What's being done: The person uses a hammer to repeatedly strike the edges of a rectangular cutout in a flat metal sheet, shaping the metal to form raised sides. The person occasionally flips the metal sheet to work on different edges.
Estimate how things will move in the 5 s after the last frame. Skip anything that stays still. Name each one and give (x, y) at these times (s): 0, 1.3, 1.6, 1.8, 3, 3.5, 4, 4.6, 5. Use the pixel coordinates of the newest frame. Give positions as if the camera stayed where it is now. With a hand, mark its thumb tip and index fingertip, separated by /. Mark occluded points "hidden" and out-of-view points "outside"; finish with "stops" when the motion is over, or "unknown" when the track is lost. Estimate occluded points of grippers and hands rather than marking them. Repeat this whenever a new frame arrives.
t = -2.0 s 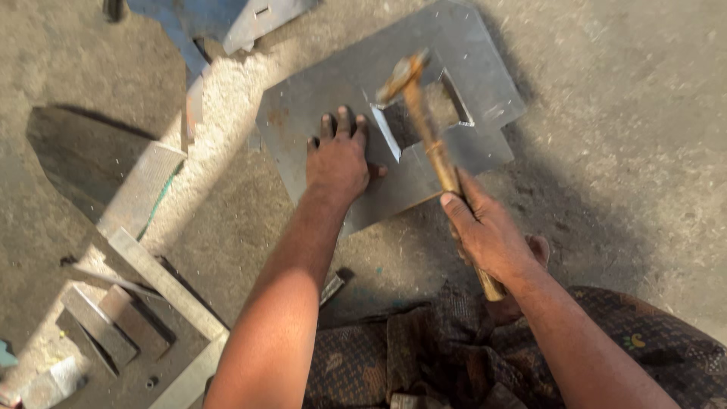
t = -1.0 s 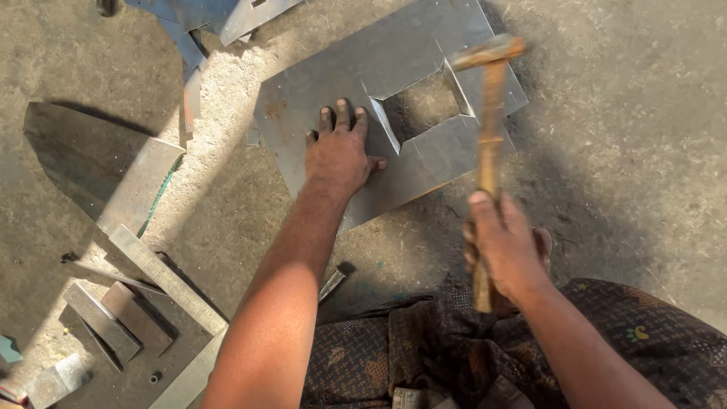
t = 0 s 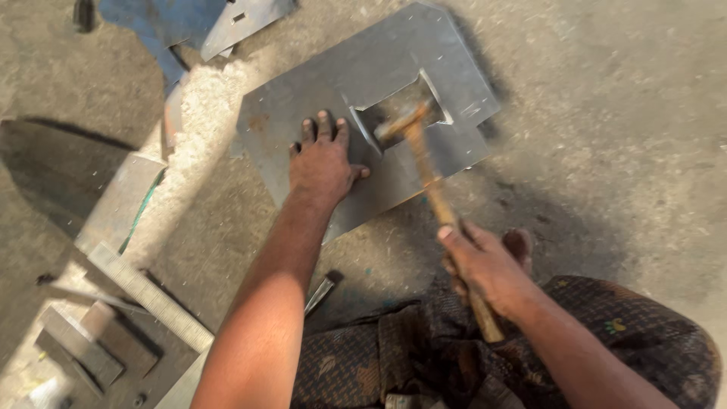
ball-peen hammer with wooden handle: (441, 204) (643, 198) (526, 207) (490, 221) (490, 228) (465, 222) (495, 178) (459, 170) (483, 168)
grey metal sheet with rectangular cutout: (367, 119) (383, 165) (385, 154) (382, 150) (381, 154) (390, 159) (390, 163) stops
left hand: (368, 175)/(341, 116) (289, 241)/(307, 225) (323, 203)/(255, 206) (310, 186)/(292, 183) (304, 177)/(289, 178) (308, 177)/(296, 176) (309, 185)/(298, 183) (317, 183)/(301, 184) (311, 186)/(300, 188)
right hand: (443, 231)/(446, 227) (625, 233)/(593, 233) (529, 246)/(513, 227) (499, 259)/(504, 219) (492, 251)/(497, 211) (469, 250)/(473, 212) (490, 207)/(504, 167) (468, 203)/(480, 163) (483, 196)/(489, 155)

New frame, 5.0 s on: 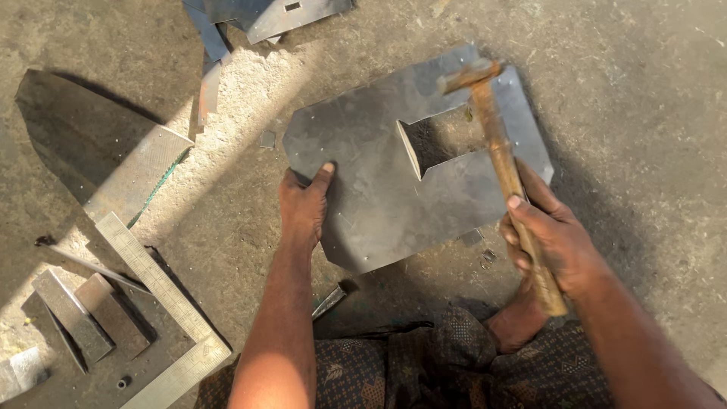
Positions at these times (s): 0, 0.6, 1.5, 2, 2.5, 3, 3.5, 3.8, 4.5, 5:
ball-peen hammer with wooden handle: (507, 173) (501, 209) (468, 238) (500, 200) (468, 194) (470, 154) (480, 198) (464, 207) (464, 197) (493, 151)
grey metal sheet with rectangular cutout: (415, 159) (412, 151) (407, 143) (416, 133) (423, 131) (421, 130) (418, 134) (416, 140) (425, 138) (433, 141)
left hand: (330, 167)/(316, 167) (325, 162)/(311, 156) (323, 155)/(304, 148) (398, 184)/(370, 118) (404, 180)/(374, 111) (401, 183)/(374, 110) (400, 186)/(373, 106) (400, 184)/(375, 105) (409, 186)/(390, 104) (415, 185)/(393, 105)
right hand: (505, 200)/(512, 161) (501, 258)/(524, 207) (461, 285)/(483, 240) (481, 258)/(479, 247) (464, 236)/(464, 241) (460, 209)/(465, 208) (474, 245)/(478, 242) (462, 250)/(473, 241) (465, 247)/(480, 245) (485, 218)/(500, 210)

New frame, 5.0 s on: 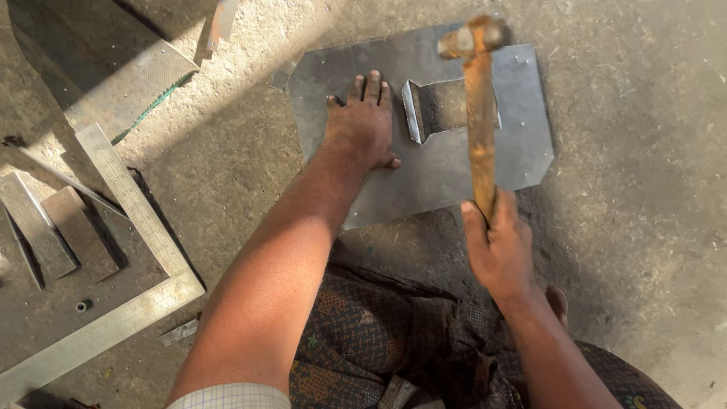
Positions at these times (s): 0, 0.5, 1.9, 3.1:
ball-peen hammer with wooden handle: (482, 142) (483, 205) (471, 167) (488, 127)
left hand: (397, 168)/(384, 81) (400, 175)/(385, 73) (408, 184)/(398, 86) (415, 182)/(398, 80)
right hand: (468, 206)/(480, 200) (477, 250)/(499, 242) (474, 215)/(494, 220) (484, 185)/(507, 132)

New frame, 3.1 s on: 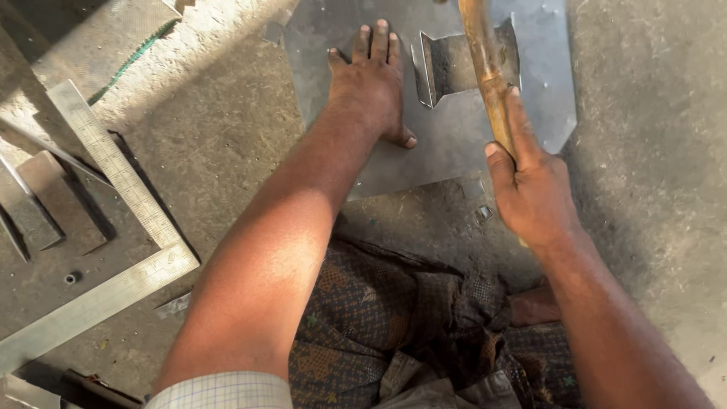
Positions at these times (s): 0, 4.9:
ball-peen hammer with wooden handle: (494, 91) (480, 114)
left hand: (412, 153)/(394, 36) (407, 118)/outside
right hand: (488, 155)/(515, 96) (487, 177)/(509, 132)

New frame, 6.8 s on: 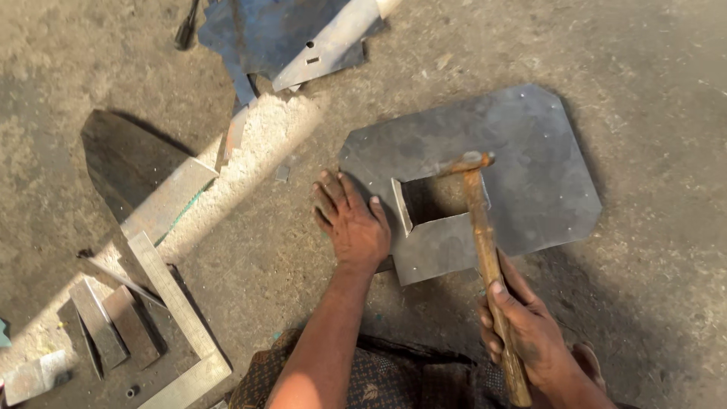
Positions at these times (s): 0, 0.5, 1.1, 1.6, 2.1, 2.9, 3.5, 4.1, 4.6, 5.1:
ball-peen hammer with wooden handle: (488, 261) (465, 252) (500, 246) (501, 285) (485, 297) (493, 269) (466, 233) (503, 261) (512, 259) (460, 256)
grey metal sheet with rectangular cutout: (471, 184) (470, 173) (465, 165) (467, 169) (469, 162) (465, 168) (462, 165) (469, 160) (457, 157) (457, 154)
left hand: (374, 196)/(334, 173) (381, 191)/(343, 167) (379, 186)/(336, 165) (381, 182)/(339, 161) (381, 179)/(340, 157) (381, 189)/(340, 166) (381, 185)/(338, 164) (402, 241)/(365, 159) (398, 239)/(363, 156) (399, 240)/(366, 149)
right hand: (492, 279)/(494, 251) (465, 275)/(473, 241) (496, 272)/(519, 237) (510, 314)/(511, 285) (489, 349)/(516, 311) (491, 309)/(514, 271) (466, 283)/(482, 231) (501, 317)/(500, 302) (487, 317)/(490, 309) (462, 304)/(472, 295)

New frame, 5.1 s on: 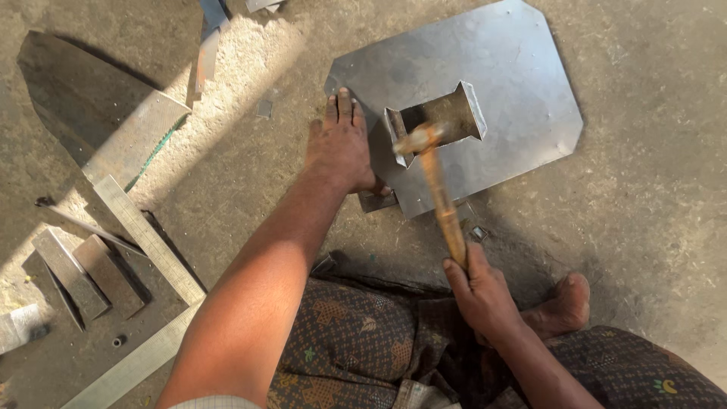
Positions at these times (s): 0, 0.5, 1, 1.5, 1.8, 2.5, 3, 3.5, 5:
ball-peen hammer with wooden handle: (448, 218) (466, 182) (469, 224) (477, 160) (468, 165) (487, 191) (504, 232) (518, 245) (499, 190)
grey metal sheet with rectangular cutout: (454, 107) (458, 112) (466, 119) (467, 122) (472, 122) (475, 122) (476, 129) (484, 128) (491, 138)
left hand: (387, 200)/(353, 98) (393, 207)/(363, 103) (392, 207)/(371, 94) (398, 209)/(375, 97) (400, 208)/(379, 96) (407, 205)/(389, 95) (411, 206)/(395, 100) (417, 208)/(402, 101) (421, 216)/(410, 106)
right hand: (449, 266)/(457, 256) (460, 234)/(474, 225) (479, 270)/(492, 266) (471, 221)/(485, 211) (474, 227)/(488, 200) (498, 257)/(519, 239) (515, 283)/(539, 277) (525, 300)/(548, 285) (515, 245)/(537, 244)

